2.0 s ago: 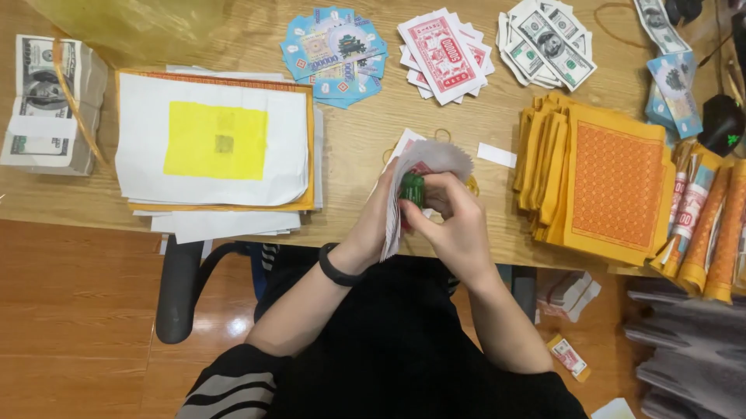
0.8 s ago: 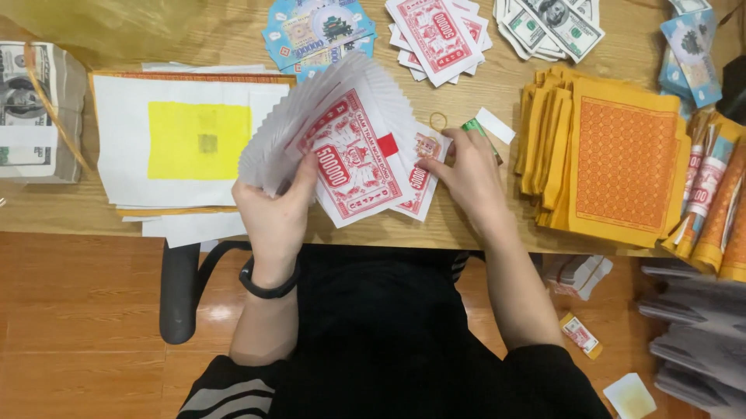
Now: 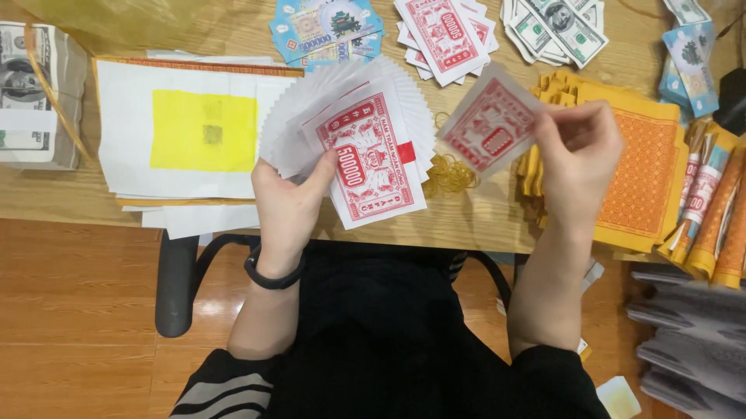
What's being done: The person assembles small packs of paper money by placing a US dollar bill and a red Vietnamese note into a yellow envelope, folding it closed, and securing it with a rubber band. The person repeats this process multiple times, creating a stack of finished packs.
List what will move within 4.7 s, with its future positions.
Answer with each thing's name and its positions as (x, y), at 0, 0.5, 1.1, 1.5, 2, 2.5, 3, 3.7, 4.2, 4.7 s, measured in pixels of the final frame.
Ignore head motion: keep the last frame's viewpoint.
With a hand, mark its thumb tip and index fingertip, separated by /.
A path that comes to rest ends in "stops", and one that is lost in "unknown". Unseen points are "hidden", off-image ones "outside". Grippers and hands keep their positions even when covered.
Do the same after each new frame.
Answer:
fanned stack of red notes: (354, 144) (404, 156) (407, 142) (389, 134) (389, 126) (413, 139) (429, 164) (402, 177) stops
single red note: (492, 123) (494, 186) (486, 153) (450, 128) (442, 136) (433, 151) (442, 180) hidden hidden hidden
small red paper scrap: (406, 152) (453, 167) hidden hidden hidden hidden hidden hidden hidden (379, 185)
left hand: (335, 152)/(323, 129) (391, 160)/(380, 146) (408, 151)/(385, 127) (394, 145)/(367, 121) (400, 146)/(375, 119) (405, 157)/(375, 129) (415, 173)/(409, 148) (392, 179)/(364, 126) (393, 182)/(388, 166) (380, 149)/(387, 169)
right hand: (538, 114)/(553, 122) (536, 126)/(533, 120) (504, 162)/(555, 130) (465, 191)/(461, 158) (423, 210)/(434, 164) (474, 188)/(466, 167) (460, 120)/(467, 77) (439, 150)/(439, 145) (437, 167)/(440, 137) (425, 165)/(429, 159)

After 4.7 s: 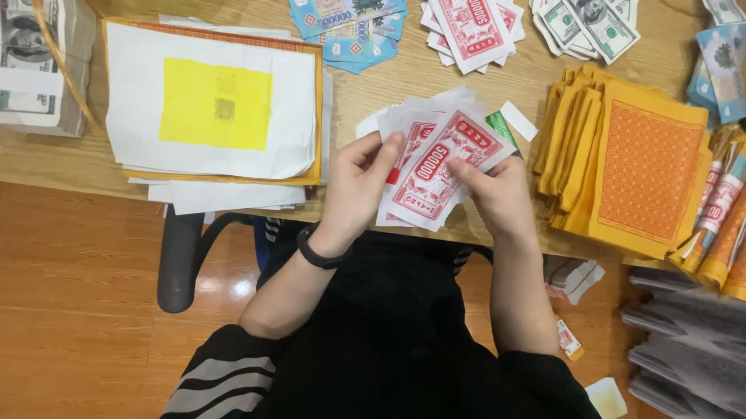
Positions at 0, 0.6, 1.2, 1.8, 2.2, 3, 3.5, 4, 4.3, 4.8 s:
thin bunch of red notes: (441, 163) (455, 164) (460, 148) (443, 148) (446, 144) (489, 10) (473, 21) stops
small red paper scrap: (393, 176) (400, 164) hidden hidden hidden hidden (396, 60) stops
left hand: (399, 138)/(404, 160) (409, 115)/(412, 139) (417, 151)/(435, 132) (407, 150)/(418, 130) (420, 145)/(427, 135) (412, 148)/(417, 127) (434, 186)/(428, 179) (427, 193)/(423, 192) stops
right hand: (443, 158)/(448, 152) (468, 158)/(470, 138) (460, 150)/(468, 129) (466, 148)/(470, 139) (463, 147)/(465, 136) (524, 27)/(521, 24) (503, 36)/(506, 27) (463, 119)/(439, 104) (458, 123)/(432, 104) (458, 112)/(422, 101)

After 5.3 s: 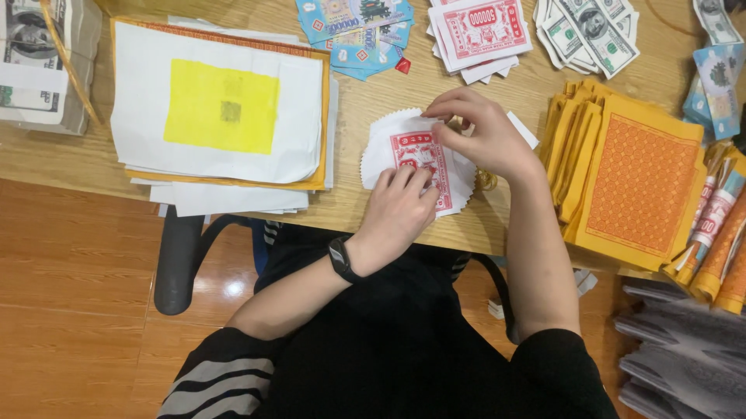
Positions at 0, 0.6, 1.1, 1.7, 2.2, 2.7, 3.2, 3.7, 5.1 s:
thin bunch of red notes: hidden (451, 178) (459, 181) (466, 135) (480, 62) (484, 30) stops
left hand: (431, 197)/(426, 199) (448, 145)/(442, 124) (463, 141)/(459, 138) (431, 142)/(445, 118) (414, 107)/(398, 69) (442, 167)/(447, 154) (442, 200)/(449, 186) stops
right hand: (439, 132)/(423, 116) (453, 150)/(452, 131) (458, 158)/(457, 143) (482, 144)/(487, 120) (496, 97)/(489, 99) (520, 52)/(515, 61) (443, 117)/(422, 99) (444, 115)/(419, 100) (414, 126)/(408, 105)

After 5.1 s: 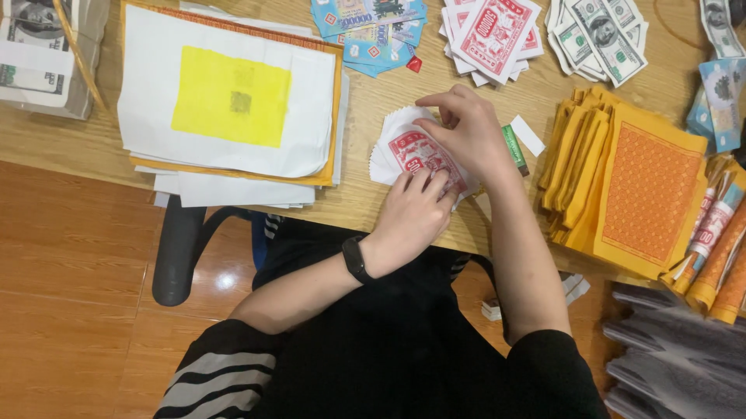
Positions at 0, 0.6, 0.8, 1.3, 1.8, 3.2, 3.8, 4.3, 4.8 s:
thin bunch of red notes: hidden (435, 150) (440, 154) (468, 163) (468, 156) (498, 35) (504, 35) stops
left hand: (445, 205)/(454, 190) (446, 204)/(451, 194) (447, 199)/(457, 176) (439, 176)/(442, 142) (421, 151)/(426, 138) (459, 185)/(473, 173) (462, 195)/(462, 187) (464, 202)/(467, 195) (454, 201)/(461, 190)
right hand: (423, 125)/(419, 104) (418, 155)/(422, 124) (449, 139)/(451, 115) (484, 167)/(490, 157) (472, 168)/(482, 149) (544, 32)/(550, 42) (731, 176)/(724, 164) (650, 175)/(672, 155) (485, 162)/(481, 147)

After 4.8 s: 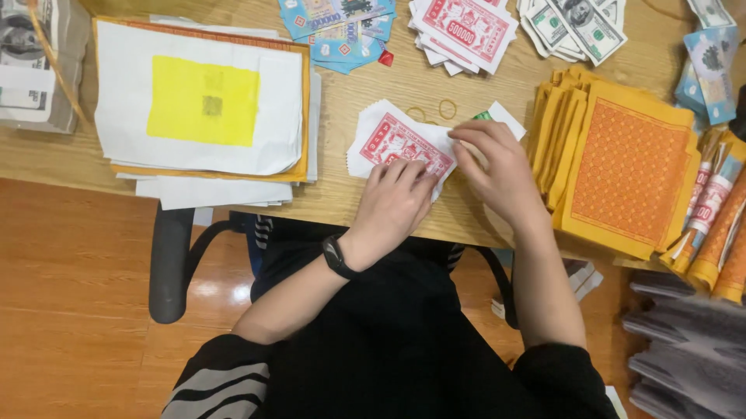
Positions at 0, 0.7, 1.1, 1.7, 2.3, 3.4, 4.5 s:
fanned stack of red notes: (401, 147) (391, 156) (454, 133) (476, 159) (472, 163) (465, 166) (396, 180)
left hand: (429, 192)/(435, 180) (426, 202)/(432, 183) (410, 146)/(369, 103) (434, 135)/(435, 126) (425, 129)/(431, 110) (447, 174)/(463, 155) (444, 135)/(440, 108)
right hand: (454, 151)/(450, 136) (422, 154)/(426, 144) (465, 145)/(470, 138) (473, 161)/(477, 145) (471, 167)/(473, 149) (474, 167)/(468, 151) (518, 141)/(523, 127)

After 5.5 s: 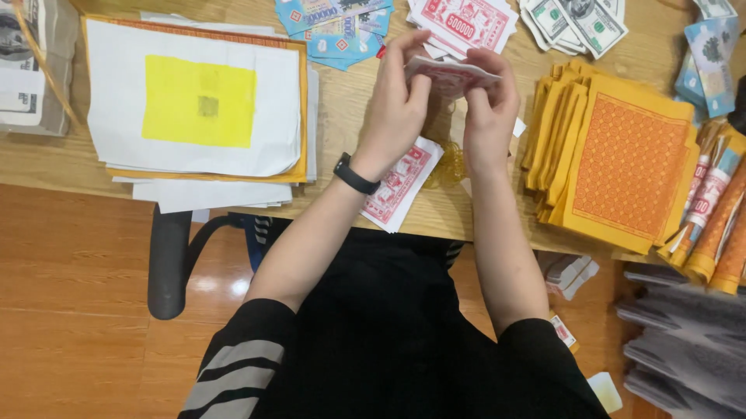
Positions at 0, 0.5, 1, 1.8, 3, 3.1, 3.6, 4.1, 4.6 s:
fanned stack of red notes: (401, 183) (401, 183) (401, 183) (401, 183) (430, 148) (424, 139) (424, 144) (619, 61) (722, 35)
thin bunch of red notes: (452, 73) (465, 24) (472, 10) (465, 19) stops
left hand: (419, 77)/(427, 35) (399, 45)/(382, 1) (416, 137)/(420, 123) (409, 180)/(405, 176) (405, 145)/(402, 134) (398, 142)/(395, 131) (401, 156)/(395, 145) (423, 183)/(430, 174) (446, 202)/(447, 192)
right hand: (469, 91)/(469, 55) (477, 60)/(469, 59) (478, 40)/(473, 41) (463, 110)/(459, 111) (436, 156)/(442, 134) (433, 168)/(439, 150) (455, 177)/(453, 166) (647, 92)/(644, 96) (734, 40)/(741, 48)

